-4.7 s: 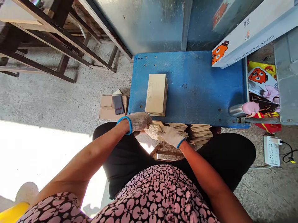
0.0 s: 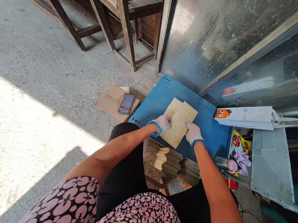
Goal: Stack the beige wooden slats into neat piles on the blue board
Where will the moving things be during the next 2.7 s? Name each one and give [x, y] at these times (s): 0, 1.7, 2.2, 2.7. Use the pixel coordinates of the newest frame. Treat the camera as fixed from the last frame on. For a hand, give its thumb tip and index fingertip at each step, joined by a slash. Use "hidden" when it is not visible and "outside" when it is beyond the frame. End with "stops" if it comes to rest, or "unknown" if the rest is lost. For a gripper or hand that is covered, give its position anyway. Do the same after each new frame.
beige wooden slat: [179, 125] [174, 114] stops
left hand: [168, 128]/[172, 126] [172, 115]/[167, 108] unknown

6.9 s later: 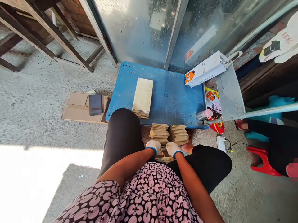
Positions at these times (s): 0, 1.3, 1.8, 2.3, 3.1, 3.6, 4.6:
beige wooden slat: hidden [166, 125] [167, 112] [167, 107] [163, 104] stops
right hand: [165, 148]/[166, 148] [170, 121]/[171, 123] [171, 106]/[170, 109] [171, 104]/[169, 107] [168, 103]/[166, 106] [169, 121]/[171, 125] [165, 144]/[169, 145]

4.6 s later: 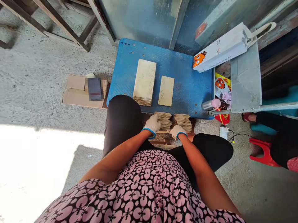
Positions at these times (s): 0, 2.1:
left hand: [158, 122]/[158, 118] [164, 116]/[165, 114]
right hand: [167, 133]/[171, 133] [176, 116]/[177, 117]

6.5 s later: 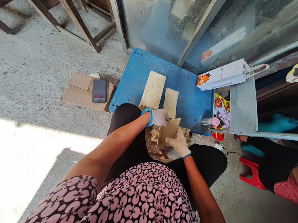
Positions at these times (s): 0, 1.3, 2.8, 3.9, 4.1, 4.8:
beige wooden slat: [168, 133] [171, 101] stops
left hand: [166, 125]/[163, 128] [158, 92]/[149, 82] [159, 92]/[149, 83] stops
right hand: [166, 139]/[173, 127] [163, 104]/[178, 100] [163, 100]/[177, 99] [172, 117]/[174, 119] [170, 142]/[172, 147] unknown

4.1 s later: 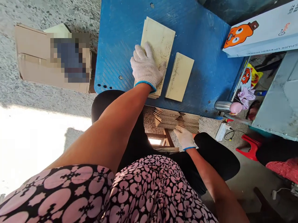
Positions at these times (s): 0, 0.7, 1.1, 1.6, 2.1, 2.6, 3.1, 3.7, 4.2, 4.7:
speckled beige wooden slat: hidden hidden [186, 143] [184, 139] [179, 136] [192, 91] [185, 84] [180, 80] [179, 77] [179, 77]
left hand: [168, 63]/[146, 43] [165, 62]/[146, 43] [167, 62]/[146, 43] [164, 64]/[146, 44] [165, 63]/[146, 43] [166, 69]/[148, 41] [162, 66]/[146, 43] [162, 66]/[146, 42] [165, 65]/[147, 43] [169, 66]/[148, 38]

